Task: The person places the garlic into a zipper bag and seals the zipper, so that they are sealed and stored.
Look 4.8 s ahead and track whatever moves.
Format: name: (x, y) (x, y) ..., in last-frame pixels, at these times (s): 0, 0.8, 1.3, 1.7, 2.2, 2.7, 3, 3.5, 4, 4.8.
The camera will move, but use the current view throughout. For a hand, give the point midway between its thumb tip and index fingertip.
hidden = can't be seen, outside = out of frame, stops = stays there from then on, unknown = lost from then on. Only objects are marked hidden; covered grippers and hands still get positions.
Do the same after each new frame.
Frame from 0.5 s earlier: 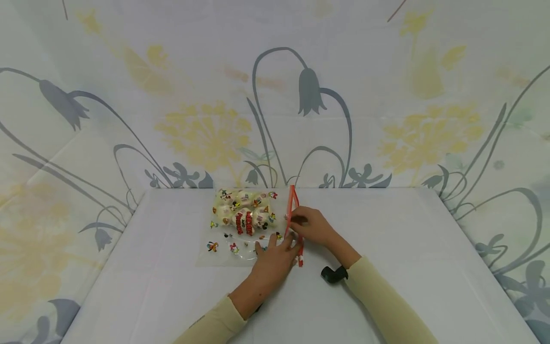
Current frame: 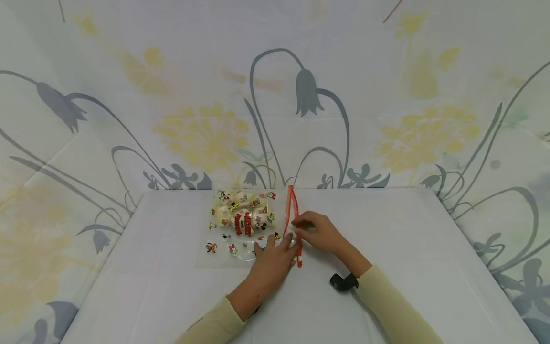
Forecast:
left hand: (300, 250) (299, 250) (295, 266) (297, 276) (298, 278) (298, 279) (297, 279) (297, 280) (304, 282) (295, 256)
right hand: (296, 227) (310, 239) (310, 247) (309, 253) (305, 256) (301, 257) stops

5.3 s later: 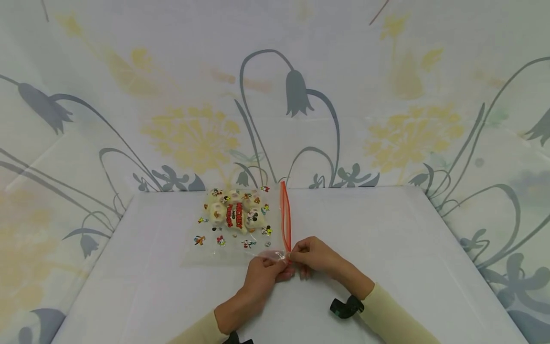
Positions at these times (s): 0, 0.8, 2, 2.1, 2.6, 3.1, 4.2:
left hand: (288, 257) (288, 255) (289, 260) (288, 260) (289, 262) (290, 261) (297, 268)
right hand: (293, 260) (293, 261) (290, 220) (290, 216) (290, 201) (293, 189) (294, 194)

